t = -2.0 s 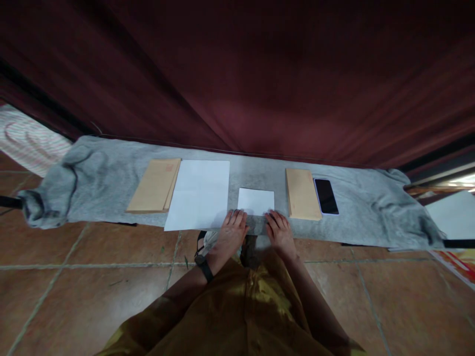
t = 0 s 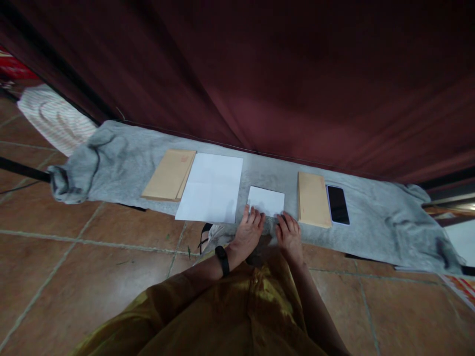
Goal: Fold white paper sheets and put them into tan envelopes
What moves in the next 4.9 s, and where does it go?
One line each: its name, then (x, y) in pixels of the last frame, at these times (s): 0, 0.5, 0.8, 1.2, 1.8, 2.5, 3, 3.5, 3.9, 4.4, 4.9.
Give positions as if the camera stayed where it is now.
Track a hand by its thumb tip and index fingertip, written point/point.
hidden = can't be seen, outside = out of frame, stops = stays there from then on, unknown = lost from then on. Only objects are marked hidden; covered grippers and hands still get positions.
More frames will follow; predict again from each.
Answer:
tan envelope: (168, 175) (168, 175) (168, 175) (169, 174) (161, 173) (186, 176) (206, 195) (216, 199) stops
left hand: (260, 227)/(264, 216) (259, 227)/(259, 214) (197, 196)/(189, 183) (170, 194)/(149, 186) (139, 190)/(136, 191) (204, 196)/(191, 200) (238, 210)/(234, 210) (248, 217)/(245, 213) (243, 231)/(242, 234) (231, 222)/(245, 205) (232, 220)/(244, 205)
right hand: (278, 227)/(276, 216) (277, 225)/(276, 213) (272, 226)/(272, 213) (271, 225)/(271, 213) (272, 224)/(272, 212) (272, 224)/(272, 212) (273, 224)/(275, 211) (249, 213)/(245, 212) (245, 213)/(243, 217) stops

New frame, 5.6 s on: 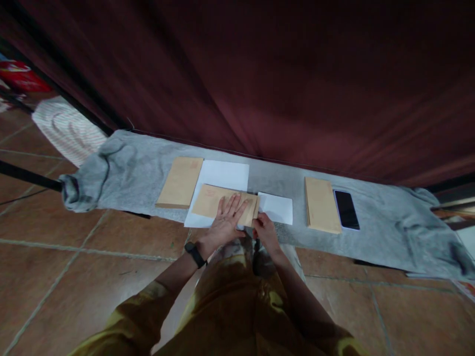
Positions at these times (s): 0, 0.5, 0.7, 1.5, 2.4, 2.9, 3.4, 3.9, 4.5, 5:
tan envelope: (226, 205) (225, 206) (224, 206) (223, 202) (209, 199) stops
left hand: (244, 233)/(246, 202) (236, 230)/(243, 195) (236, 229)/(244, 195) (231, 220)/(247, 193) (219, 219)/(232, 190) (244, 227)/(253, 204) (260, 240)/(267, 219) (259, 234)/(266, 220) stops
right hand: (254, 221)/(253, 220) (254, 221)/(253, 220) (253, 221)/(253, 221) (251, 221)/(251, 223) (267, 225)/(263, 217) (265, 228)/(261, 218) (269, 229)/(264, 218) (268, 229)/(264, 218) (275, 231)/(272, 219) (283, 232)/(280, 220)

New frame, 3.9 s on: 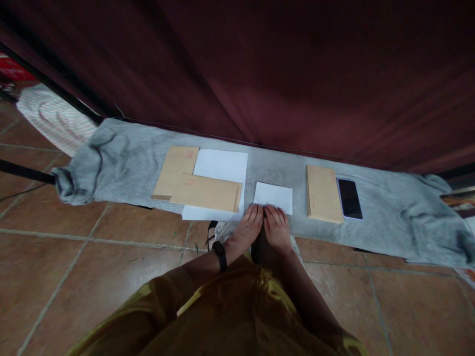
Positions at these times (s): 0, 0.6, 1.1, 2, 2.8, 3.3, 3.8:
left hand: (257, 224)/(264, 211) (254, 223)/(264, 211) (254, 224)/(264, 210) (256, 228)/(261, 206) (226, 211)/(225, 182) stops
right hand: (267, 220)/(262, 208) (273, 221)/(271, 210) (282, 222)/(279, 210) (287, 224)/(285, 212) (235, 202)/(235, 199) (233, 196)/(231, 194) (230, 194)/(230, 195)

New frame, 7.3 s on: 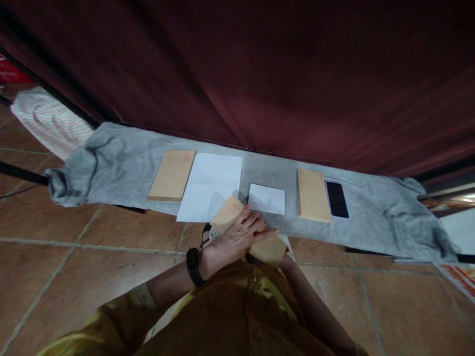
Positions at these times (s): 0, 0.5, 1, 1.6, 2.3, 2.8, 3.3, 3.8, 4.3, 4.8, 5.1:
folded white paper: (266, 199) (266, 199) (266, 199) (266, 199) (267, 198) (275, 203) (271, 203) (267, 204) (266, 201) stops
tan envelope: (248, 230) (248, 230) (242, 226) (221, 211) (212, 208) stops
left hand: (249, 239)/(278, 232) (249, 236)/(278, 229) (241, 234)/(269, 220) (222, 225)/(236, 197) (217, 222)/(225, 191) (218, 222)/(225, 191) (219, 223)/(227, 192) (221, 222)/(227, 192) stops

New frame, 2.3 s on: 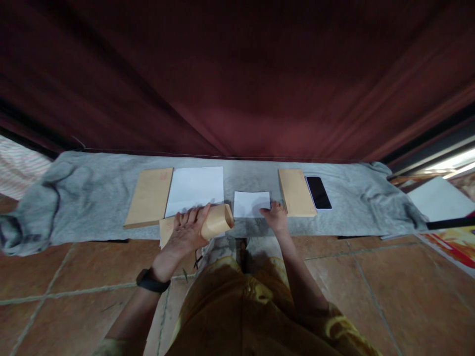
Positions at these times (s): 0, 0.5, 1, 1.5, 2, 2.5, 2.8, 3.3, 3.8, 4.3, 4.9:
folded white paper: (252, 205) (258, 209) (254, 210) (251, 212) (249, 209) (247, 206) (246, 207) (246, 206) (245, 212) (246, 216) (248, 217)
tan envelope: (197, 225) (197, 225) (199, 224) (199, 224) (199, 224) (199, 224) (200, 224) (199, 225) (203, 224) (209, 224) (216, 226)
left hand: (204, 239)/(208, 206) (205, 239)/(208, 205) (206, 240)/(210, 205) (209, 238)/(211, 206) (210, 239)/(209, 205) (212, 239)/(208, 205) (213, 238)/(208, 205) (212, 238)/(209, 206) (212, 241)/(211, 207) (217, 243)/(218, 208) (221, 243)/(224, 209)
right hand: (263, 210)/(268, 208) (270, 215)/(270, 214) (266, 215)/(264, 216) (264, 217)/(265, 223) (264, 211)/(266, 218) (263, 205)/(262, 212) (262, 203)/(260, 209) (261, 205)/(259, 210) (256, 216)/(257, 220) (252, 221)/(250, 225) (250, 228)/(244, 230)

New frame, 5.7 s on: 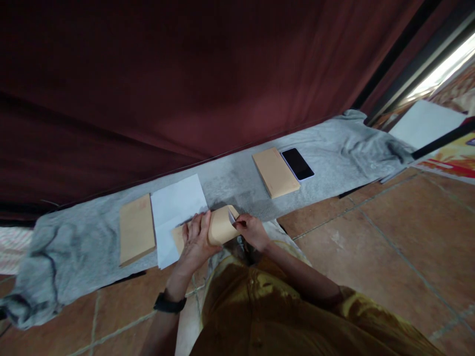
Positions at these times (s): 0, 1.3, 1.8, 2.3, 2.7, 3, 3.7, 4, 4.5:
tan envelope: (206, 229) (235, 191) stops
left hand: (217, 245)/(208, 213) (233, 227)/(231, 207) (229, 228)/(233, 211) (236, 227)/(237, 211) (238, 227)/(240, 214) (238, 226)/(237, 212) (238, 218)/(235, 207) (233, 218)/(237, 209) (233, 221)/(241, 217)
right hand: (237, 225)/(234, 228) (237, 214)/(241, 211) (245, 222)/(245, 221) (251, 223)/(244, 207) (250, 224)/(243, 211) (250, 222)/(243, 209) (252, 211)/(246, 201) (253, 210)/(247, 199) (253, 209)/(248, 197)

